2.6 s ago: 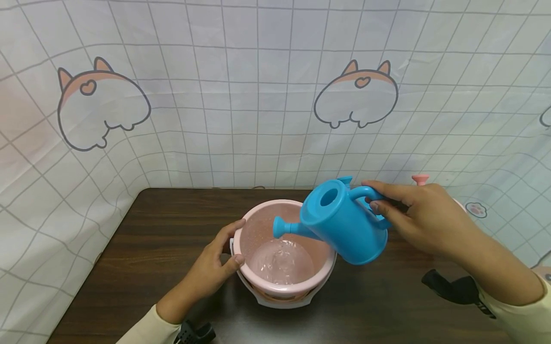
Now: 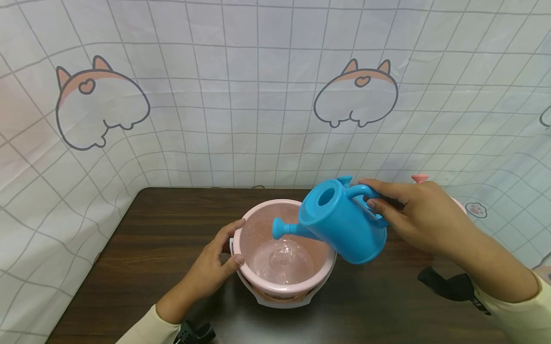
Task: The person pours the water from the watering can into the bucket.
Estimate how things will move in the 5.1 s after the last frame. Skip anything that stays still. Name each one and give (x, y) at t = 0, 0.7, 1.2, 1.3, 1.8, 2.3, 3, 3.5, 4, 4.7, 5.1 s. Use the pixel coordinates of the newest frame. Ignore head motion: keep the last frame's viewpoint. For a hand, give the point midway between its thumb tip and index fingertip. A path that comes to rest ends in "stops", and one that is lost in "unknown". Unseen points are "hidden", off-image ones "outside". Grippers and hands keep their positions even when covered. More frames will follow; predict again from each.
right hand: (360, 194) (360, 193) (361, 193) (361, 193) (361, 193) (360, 192) (358, 191) (358, 191) (354, 191) (351, 190) (348, 190)

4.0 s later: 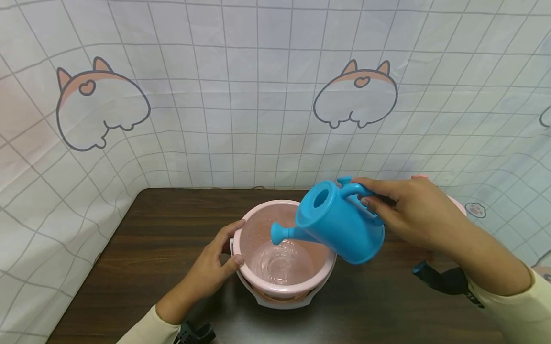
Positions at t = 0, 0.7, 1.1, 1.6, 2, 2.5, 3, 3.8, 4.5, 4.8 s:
right hand: (354, 191) (351, 191) (348, 191) (346, 189) (343, 187) (339, 186) (335, 186) (325, 185) (320, 185) (320, 185)

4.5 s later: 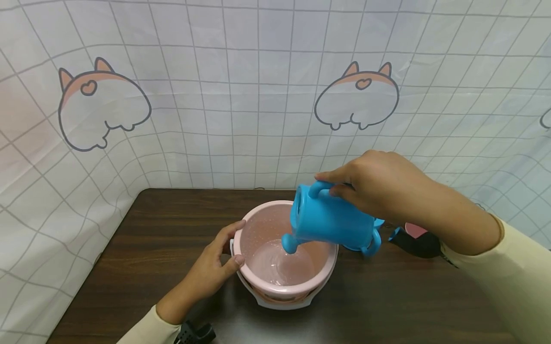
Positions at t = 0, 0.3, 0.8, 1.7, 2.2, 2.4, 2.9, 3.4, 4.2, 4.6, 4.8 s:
blue watering can: (331, 217) (332, 217) (332, 217) (332, 216) (335, 215) (340, 214) (349, 216) (359, 223) (395, 212) (414, 202) (418, 200)
right hand: (321, 187) (321, 187) (321, 186) (317, 186) (327, 184) (337, 184) (364, 190) (391, 210) (431, 221) (447, 213) (449, 212)

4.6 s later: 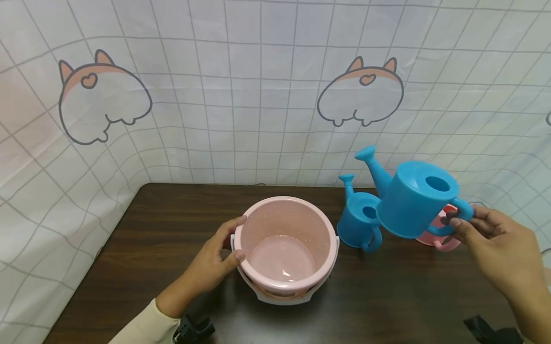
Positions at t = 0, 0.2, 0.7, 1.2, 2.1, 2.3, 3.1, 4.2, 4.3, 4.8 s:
blue watering can: (416, 200) (420, 198) (428, 195) (426, 197) (411, 210) (408, 213) (402, 219) stops
right hand: (449, 212) (451, 210) (454, 211) (446, 215) (426, 225) (423, 227) (413, 234) (456, 235) (454, 236) (447, 236)

